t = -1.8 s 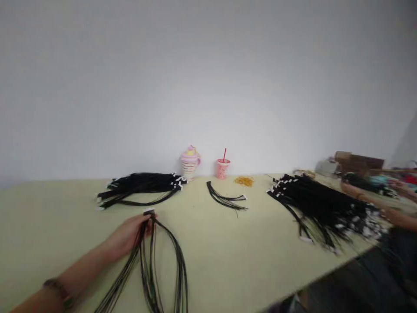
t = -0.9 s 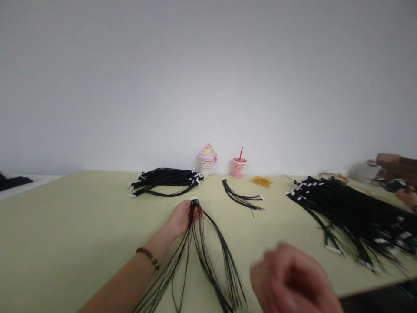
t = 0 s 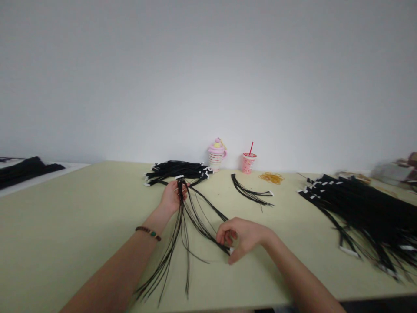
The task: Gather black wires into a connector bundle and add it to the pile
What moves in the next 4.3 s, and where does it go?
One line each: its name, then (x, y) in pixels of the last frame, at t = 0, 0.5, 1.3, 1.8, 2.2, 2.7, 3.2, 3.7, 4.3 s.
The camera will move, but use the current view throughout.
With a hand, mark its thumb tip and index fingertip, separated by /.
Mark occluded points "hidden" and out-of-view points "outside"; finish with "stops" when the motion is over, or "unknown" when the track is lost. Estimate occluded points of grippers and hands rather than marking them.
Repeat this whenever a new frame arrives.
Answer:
black wire bundle with white connectors: (183, 210) (198, 217) (219, 234) (220, 220) (214, 203) (204, 202) (207, 218) (213, 227) (217, 235)
left hand: (180, 178)/(185, 180) (198, 181)/(202, 188) (224, 209)/(228, 212) (212, 195)/(214, 199) (202, 184)/(207, 187) (206, 185)/(209, 192) (213, 196)/(214, 203) (224, 203)/(223, 210) (224, 205)/(226, 210)
right hand: (232, 268)/(220, 247) (243, 205)/(239, 199) (228, 204)/(229, 210) (261, 182)/(255, 185) (274, 183)/(268, 183) (291, 181)/(290, 186) (258, 188)/(257, 194) (231, 200)/(230, 203) (228, 202)/(225, 204)

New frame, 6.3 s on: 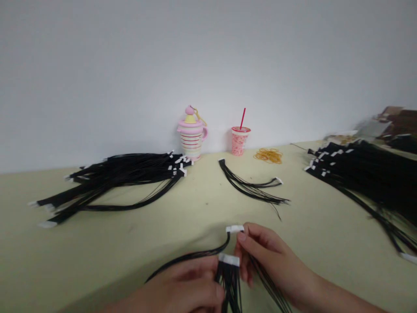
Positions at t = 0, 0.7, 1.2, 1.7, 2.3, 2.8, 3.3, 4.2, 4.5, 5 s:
black wire bundle with white connectors: (229, 278) (220, 279) (227, 280) (219, 269) (214, 291) (224, 287) (208, 285) (202, 251) (200, 246) (210, 234)
left hand: (235, 274)/(238, 283) (223, 237)/(229, 250) (246, 295)/(238, 286) (226, 252)/(224, 255) (220, 278)/(204, 289) (228, 268)/(220, 289) (218, 253)/(223, 257) (200, 214)/(201, 224) (194, 209)/(197, 218) (188, 203)/(192, 207)
right hand: (238, 235)/(238, 255) (233, 252)/(223, 258) (242, 238)/(243, 247) (243, 249)/(242, 258) (241, 261)/(235, 276) (254, 264)/(238, 267) (236, 264)/(222, 255) outside/(233, 271) outside/(221, 242) (331, 276)/(301, 262)

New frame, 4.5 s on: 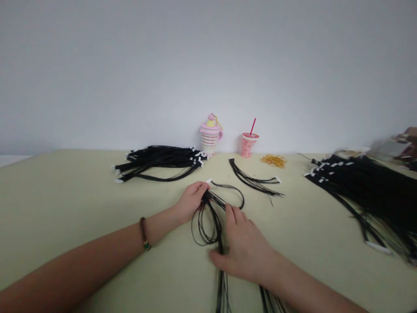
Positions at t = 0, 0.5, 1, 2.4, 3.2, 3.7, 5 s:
black wire bundle with white connectors: (211, 205) (218, 202) (222, 202) (226, 221) stops
left hand: (209, 184)/(210, 190) (205, 180)/(208, 183) (213, 186)/(212, 193) (226, 211)/(231, 214) (225, 209)/(229, 206) (223, 208)/(231, 212) (226, 210)/(228, 219)
right hand: (214, 251)/(225, 206) (300, 240)/(281, 231) (304, 221)/(281, 194) (237, 221)/(230, 223) (233, 229)/(233, 228) (240, 233)/(240, 239) (233, 218)/(225, 231)

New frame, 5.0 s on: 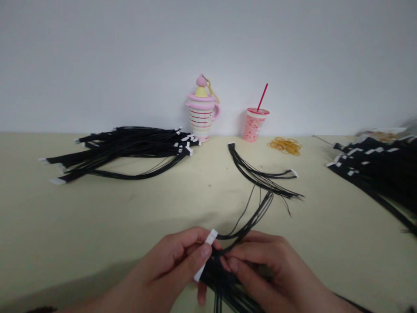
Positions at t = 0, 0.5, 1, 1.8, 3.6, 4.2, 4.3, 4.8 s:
black wire bundle with white connectors: (220, 276) (213, 276) (213, 273) (192, 299) (185, 307) (188, 312) stops
left hand: (218, 247)/(222, 267) (219, 244)/(218, 267) (212, 232)/(214, 255) (199, 220)/(191, 256) (194, 224)/(188, 258) (196, 230)/(189, 270) stops
right hand: (230, 264)/(215, 295) (230, 279)/(226, 296) (224, 275)/(219, 278) (209, 283)/outside (302, 173)/(288, 182) (231, 264)/(230, 282) (231, 263)/(228, 278) (228, 262)/(227, 277)

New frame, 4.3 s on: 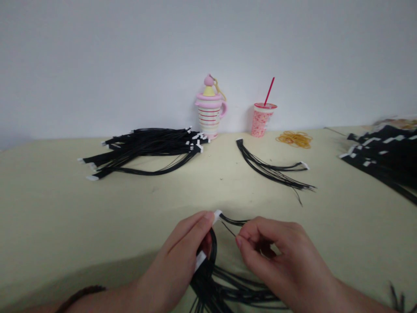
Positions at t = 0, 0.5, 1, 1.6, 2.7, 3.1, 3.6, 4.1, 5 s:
black wire bundle with white connectors: (212, 278) (212, 277) (212, 277) (213, 283) (211, 269) (211, 272) (212, 277) (212, 274) (211, 272)
left hand: (215, 214)/(211, 243) (214, 214)/(210, 244) (214, 215)/(211, 244) (215, 229)/(218, 226) (211, 208)/(210, 233) (211, 211)/(213, 227) (213, 216)/(214, 227) (213, 209)/(209, 239) (212, 211)/(211, 239)
right hand: (246, 242)/(244, 254) (243, 242)/(243, 254) (243, 245)/(243, 257) (241, 248)/(236, 256) (233, 279)/(247, 301) (233, 268)/(236, 291) (222, 269)/(222, 277) (404, 164)/(356, 193) (257, 285)/(247, 287)

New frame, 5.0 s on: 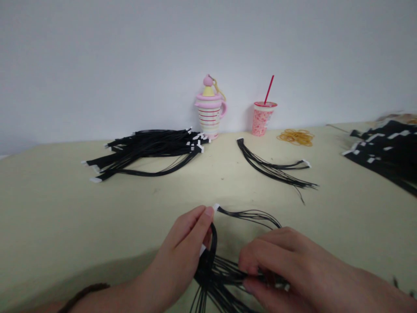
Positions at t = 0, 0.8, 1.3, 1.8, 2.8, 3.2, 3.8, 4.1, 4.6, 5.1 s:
black wire bundle with white connectors: (212, 271) (211, 280) (216, 276) (213, 272) (207, 270) (208, 272) (209, 273) (207, 273) (206, 271) (211, 276)
left hand: (213, 210)/(213, 238) (218, 216)/(217, 240) (224, 217)/(222, 240) (222, 210)/(219, 239) (217, 206)/(217, 236) (217, 207)/(218, 241) (218, 212)/(219, 249) (218, 213)/(220, 247) (216, 208)/(218, 243) (224, 217)/(221, 252)
right hand: (260, 285)/(249, 286) (218, 281)/(234, 294) (233, 276)/(236, 286) (235, 268)/(229, 254) (242, 264)/(227, 253) unknown

